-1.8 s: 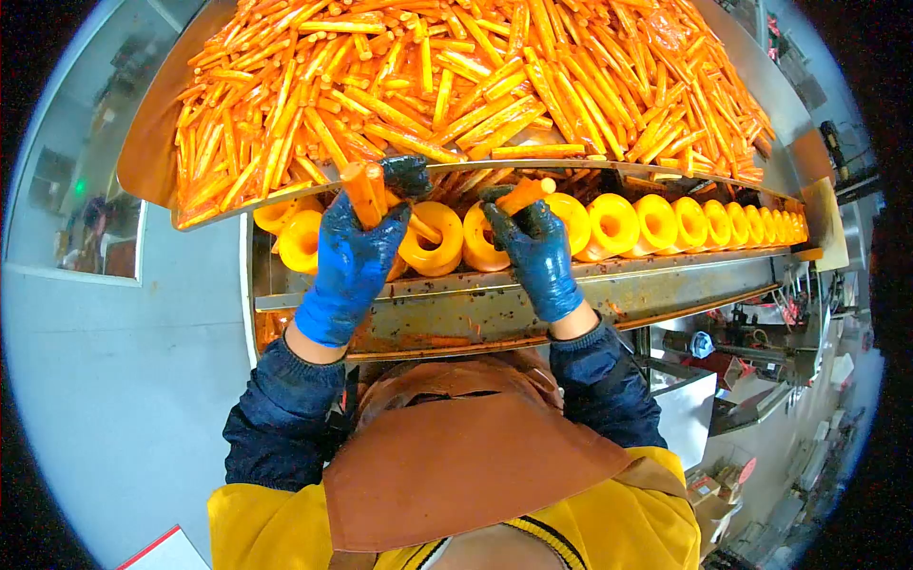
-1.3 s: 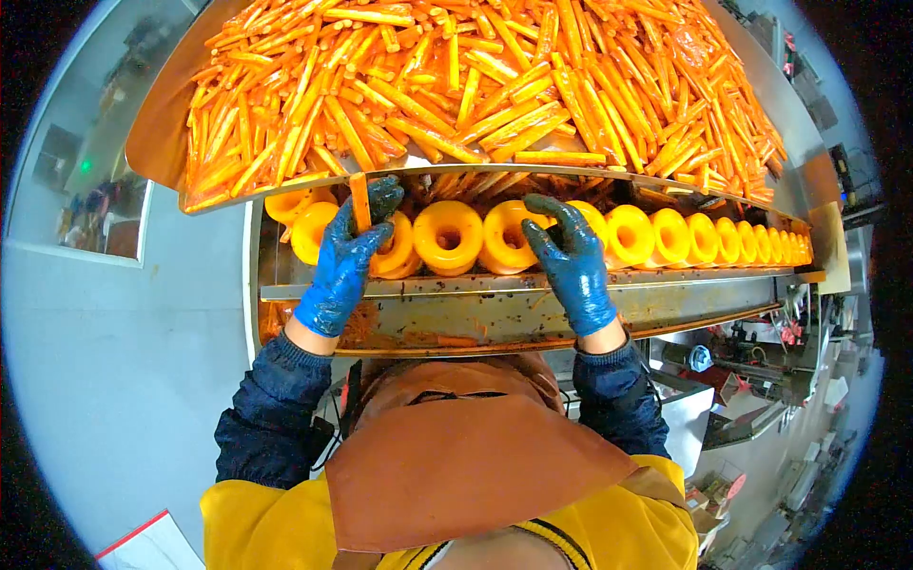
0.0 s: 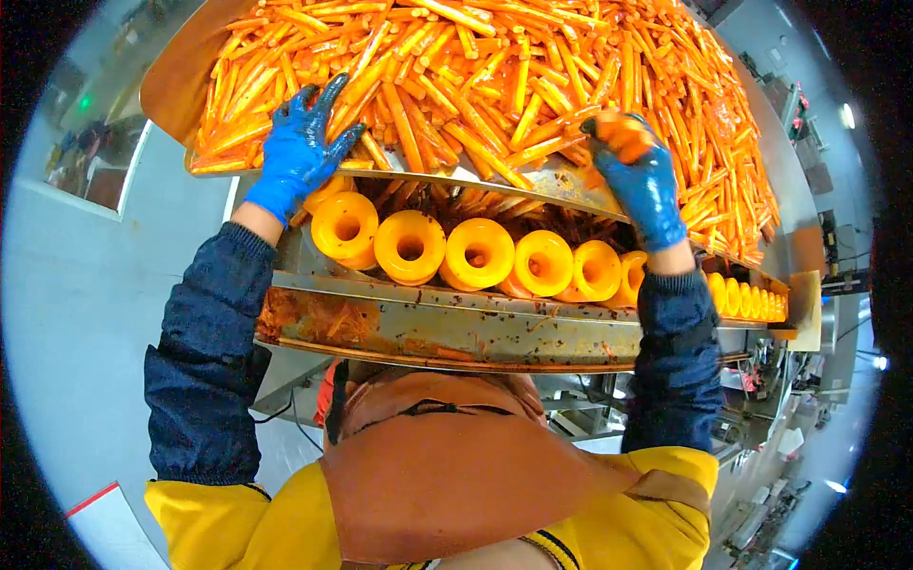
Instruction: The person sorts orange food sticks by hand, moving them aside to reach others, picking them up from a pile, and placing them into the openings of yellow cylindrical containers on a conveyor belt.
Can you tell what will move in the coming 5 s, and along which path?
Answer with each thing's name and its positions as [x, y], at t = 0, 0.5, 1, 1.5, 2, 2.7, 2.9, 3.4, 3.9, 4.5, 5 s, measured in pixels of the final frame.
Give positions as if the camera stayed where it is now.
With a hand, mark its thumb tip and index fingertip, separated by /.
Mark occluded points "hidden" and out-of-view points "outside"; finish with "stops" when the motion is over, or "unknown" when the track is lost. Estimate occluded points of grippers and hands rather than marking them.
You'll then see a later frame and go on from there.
bunch of orange food sticks: [616, 140] [498, 232] [508, 248] [540, 212] [481, 215] hidden hidden hidden hidden hidden hidden
bunch of orange food sticks: [368, 83] [368, 83] [368, 83] [368, 83] [368, 83] [368, 83] [334, 126] outside [617, 206] [654, 248] [638, 255]
left hand: [358, 127]/[342, 77] [358, 128]/[340, 77] [357, 126]/[339, 77] [357, 126]/[340, 77] [358, 126]/[339, 81] [254, 160]/[239, 104] [271, 140]/[258, 89] [294, 112]/[273, 82] [369, 137]/[360, 84] [375, 132]/[366, 82] [375, 133]/[365, 82]
right hand: [585, 155]/[583, 127] [487, 213]/[487, 194] [499, 236]/[505, 209] [506, 219]/[514, 203] [442, 215]/[447, 205] [403, 136]/[384, 108] [347, 127]/[311, 113] outside [653, 151]/[644, 139] [647, 216]/[653, 205] [622, 232]/[629, 202]

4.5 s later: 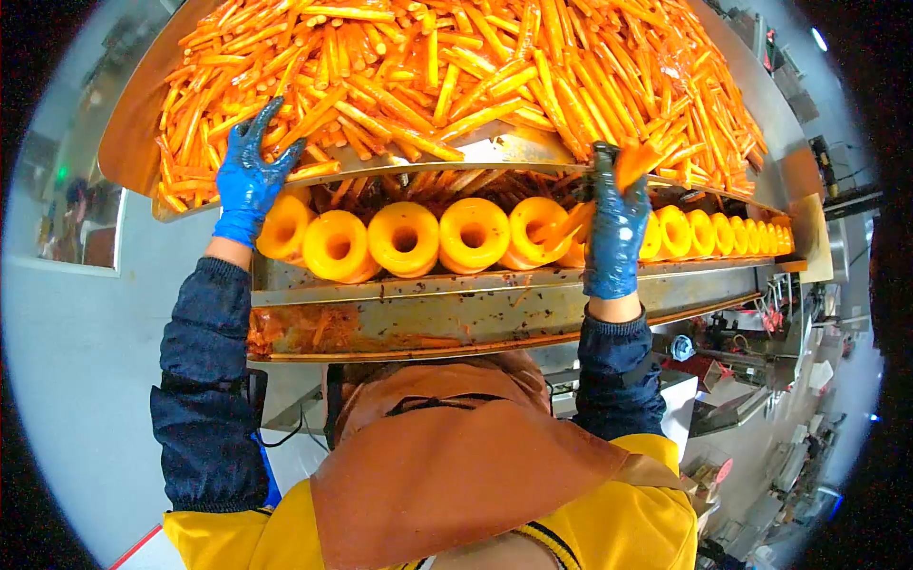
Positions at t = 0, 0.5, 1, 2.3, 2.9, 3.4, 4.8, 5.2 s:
bunch of orange food sticks: [606, 192] [578, 205] [550, 207] hidden hidden hidden hidden hidden
orange food stick: [311, 120] [311, 120] [300, 115] [363, 283] hidden hidden hidden hidden
small bunch of orange food sticks: hidden hidden hidden [384, 108] [384, 108] [388, 75] hidden hidden
bunch of orange food sticks: hidden hidden hidden [251, 165] [260, 147] [266, 137] [215, 227] [376, 244]
left hand: [300, 144]/[279, 101] [300, 144]/[278, 100] [276, 142]/[278, 113] [367, 291]/[375, 267] [310, 193]/[286, 153] [287, 154]/[273, 118] [233, 245]/[212, 219] [388, 298]/[397, 264]
right hand: [590, 158]/[596, 145] [554, 181]/[560, 147] [541, 179]/[548, 146] [380, 296]/[373, 253] [448, 218]/[464, 187] [403, 102]/[418, 84] [555, 115]/[558, 103] [381, 226]/[347, 232]

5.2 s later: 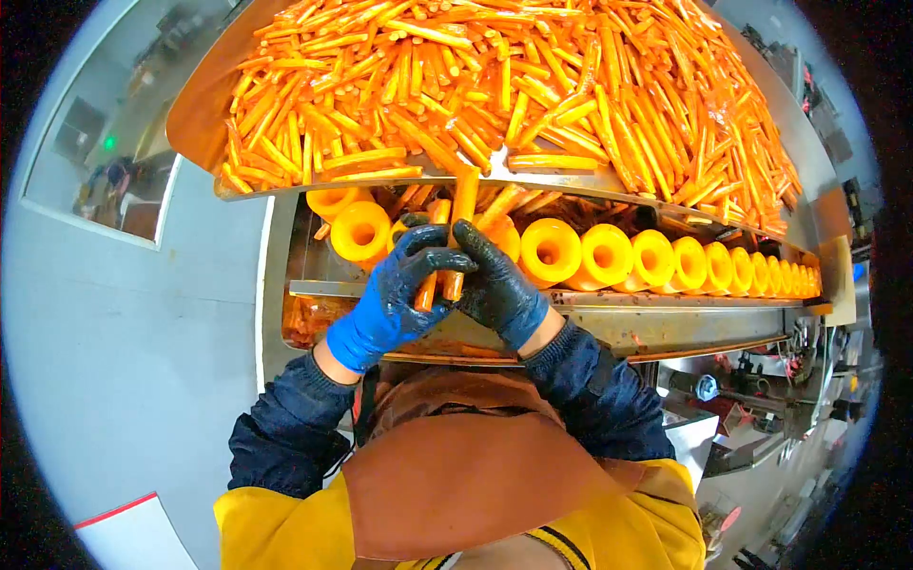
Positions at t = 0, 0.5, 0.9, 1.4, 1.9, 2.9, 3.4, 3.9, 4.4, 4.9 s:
bunch of orange food sticks: [451, 242] [513, 218] [524, 219] [582, 238] [573, 221] [467, 198] [385, 191] hidden hidden hidden
orange food stick: [365, 157] [370, 155] [376, 167] [408, 210] hidden hidden hidden hidden hidden hidden
orange food stick: [377, 174] [377, 174] [377, 174] [377, 174] [400, 159] hidden hidden hidden hidden hidden
bunch of orange food sticks: hidden hidden hidden hidden hidden [426, 149] [426, 149] [443, 136] [487, 105] [533, 142]
large bunch of orange food sticks: hidden hidden hidden hidden hidden [258, 169] [258, 169] [276, 167] [324, 143] [450, 122]
left hand: [451, 295]/[467, 262] [371, 170]/[370, 133] [391, 181]/[395, 155] [430, 217]/[427, 197] [403, 175]/[406, 150] [344, 134]/[340, 116] [345, 134]/[340, 116] [258, 167]/[274, 133] [314, 161]/[316, 130] [430, 133]/[450, 89]
right hand: [453, 228]/[419, 231] [491, 223]/[499, 204] [509, 209]/[518, 199] [560, 230]/[565, 212] [551, 201]/[554, 182] [447, 207]/[445, 172] [361, 199]/[364, 174] [463, 146]/[463, 138] [483, 135]/[499, 114] [549, 165]/[551, 140]

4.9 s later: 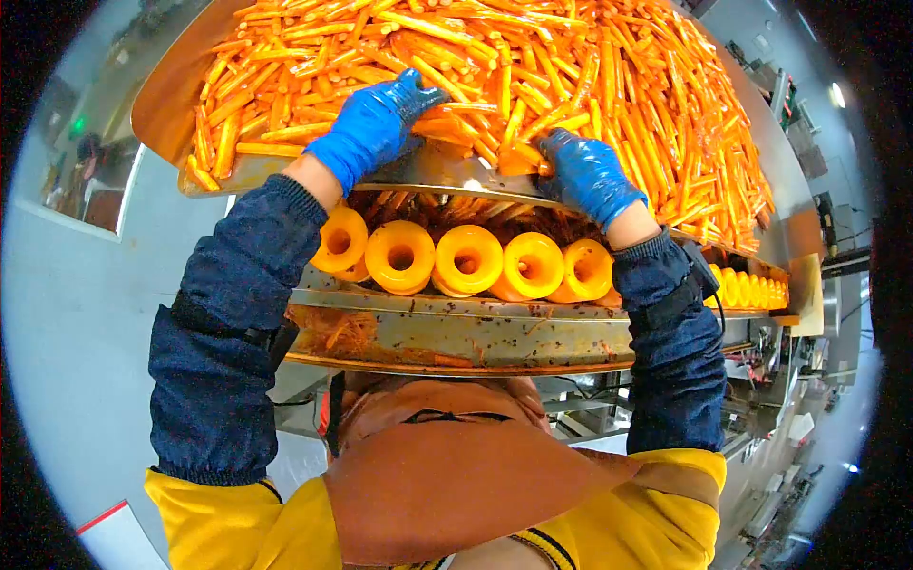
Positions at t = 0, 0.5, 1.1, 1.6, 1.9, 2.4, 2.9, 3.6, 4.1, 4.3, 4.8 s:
bunch of orange food sticks: [525, 154] [543, 229] [503, 223] [435, 237] hidden hidden hidden hidden hidden hidden hidden
large bunch of orange food sticks: [439, 125] [401, 75] [282, 229] [261, 276] [262, 281] [264, 240] [273, 229] [284, 237] [248, 221] [284, 228] [247, 234]
left hand: [417, 136]/[444, 91] [437, 96]/[423, 78] [259, 217]/[265, 192] [226, 263]/[237, 232] [234, 268]/[244, 242] [258, 226]/[259, 206] [284, 209]/[285, 196] [293, 224]/[291, 209] [265, 227]/[267, 220] [282, 235]/[284, 214] [244, 208]/[253, 205]
right hand: [539, 179]/[543, 152] [535, 225]/[530, 218] [474, 230]/[474, 234] [425, 190]/[406, 188] [358, 235]/[367, 202] [615, 161]/[618, 151] [613, 157]/[616, 147] unknown

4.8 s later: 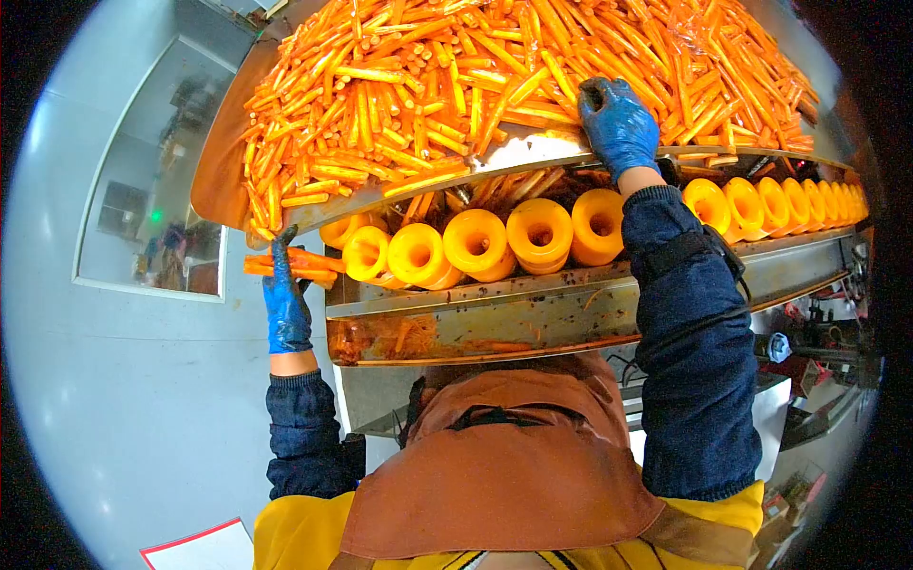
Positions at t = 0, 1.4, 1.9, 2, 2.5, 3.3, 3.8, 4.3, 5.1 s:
large bunch of orange food sticks: [294, 266] [312, 261] [307, 254] [323, 248] hidden hidden hidden hidden hidden
bunch of orange food sticks: hidden [419, 178] [419, 178] [419, 178] [439, 173] [303, 221] [340, 258] [314, 247] hidden
left hand: [280, 248]/[292, 244] [309, 245]/[320, 249] [319, 240]/[325, 234] [335, 235]/[329, 227] [450, 196]/[442, 157] [294, 197]/[288, 189] [332, 237]/[334, 228] [306, 228]/[311, 218] [335, 187]/[338, 171]

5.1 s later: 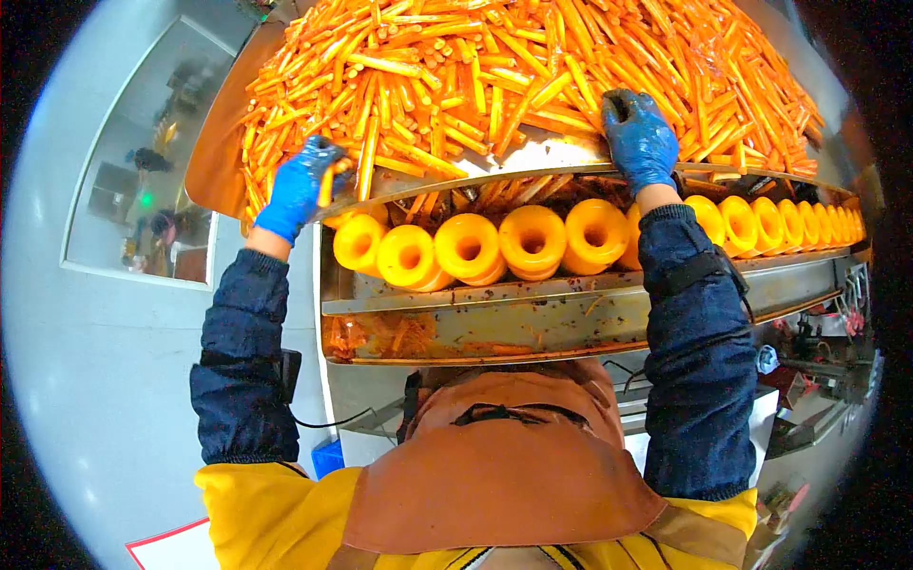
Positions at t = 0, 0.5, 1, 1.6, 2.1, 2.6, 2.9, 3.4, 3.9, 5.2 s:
small bunch of orange food sticks: [328, 180] [319, 257] [313, 265] [321, 247] hidden hidden hidden hidden hidden hidden
small bunch of orange food sticks: [369, 154] [369, 154] [369, 154] [369, 154] [369, 154] [391, 160] [322, 150] [364, 270] [326, 255] hidden
bunch of orange food sticks: hidden hidden hidden hidden hidden hidden hidden [339, 163] [339, 163] [305, 204]
left hand: [341, 179]/[345, 162] [338, 245]/[336, 235] [335, 241]/[334, 231] [339, 249]/[334, 228] [308, 191]/[318, 172] [379, 173]/[398, 154] [325, 167]/[315, 144] [373, 245]/[376, 224] [312, 221]/[321, 198] [302, 191]/[299, 177]

